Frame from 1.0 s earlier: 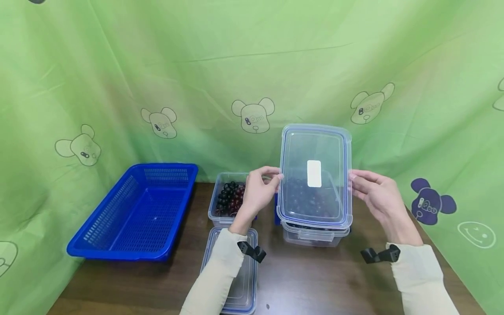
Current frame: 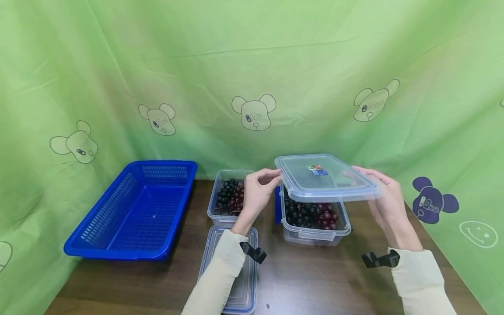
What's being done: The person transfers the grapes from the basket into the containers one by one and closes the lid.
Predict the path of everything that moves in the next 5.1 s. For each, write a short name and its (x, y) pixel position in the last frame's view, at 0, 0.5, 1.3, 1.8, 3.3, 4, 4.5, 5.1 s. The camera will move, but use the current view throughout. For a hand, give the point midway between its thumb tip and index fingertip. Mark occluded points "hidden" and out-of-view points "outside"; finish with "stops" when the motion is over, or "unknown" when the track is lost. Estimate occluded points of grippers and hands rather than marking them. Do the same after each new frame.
large clear lid with colorful rectangular label: (322, 174) (317, 186) (315, 192) (313, 192) stops
left hand: (295, 174) (299, 175) (300, 183) (299, 185) (298, 189) (298, 190) (297, 190) (291, 185)

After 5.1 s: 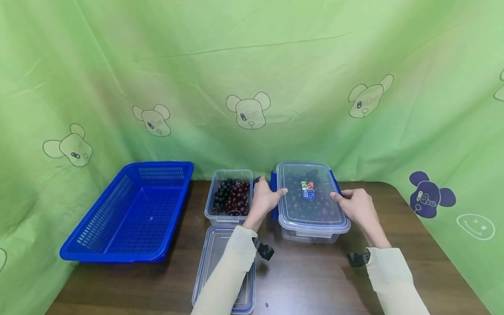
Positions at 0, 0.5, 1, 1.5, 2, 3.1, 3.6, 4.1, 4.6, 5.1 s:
small clear lid with diamond label: (225, 266) (225, 266) (225, 266) (225, 266) (226, 266) (230, 271) (226, 233) (230, 186) (230, 178) (230, 180)
left hand: (288, 183) (295, 186) (294, 184) (265, 183) (226, 250) (217, 260) (211, 220) (218, 177) (222, 171) (223, 172)
right hand: (350, 194) (350, 195) (350, 195) (326, 187) (283, 249) (272, 264) (272, 227) (272, 180) (267, 174) (266, 177)

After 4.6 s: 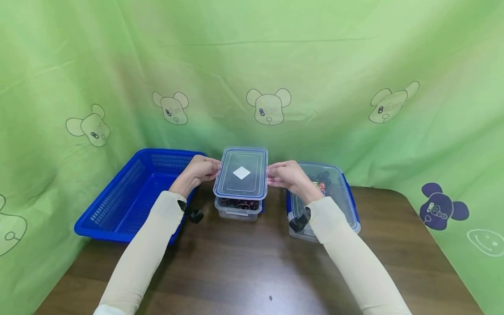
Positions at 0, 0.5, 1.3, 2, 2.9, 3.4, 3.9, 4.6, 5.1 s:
small clear lid with diamond label: (242, 172) (241, 174) (242, 161) (242, 176) (241, 185) stops
left hand: (235, 164) (236, 166) (230, 157) (237, 170) (237, 182) stops
right hand: (279, 171) (279, 174) (281, 156) (275, 180) (272, 189) (274, 190) (277, 188) (273, 191) (273, 191)

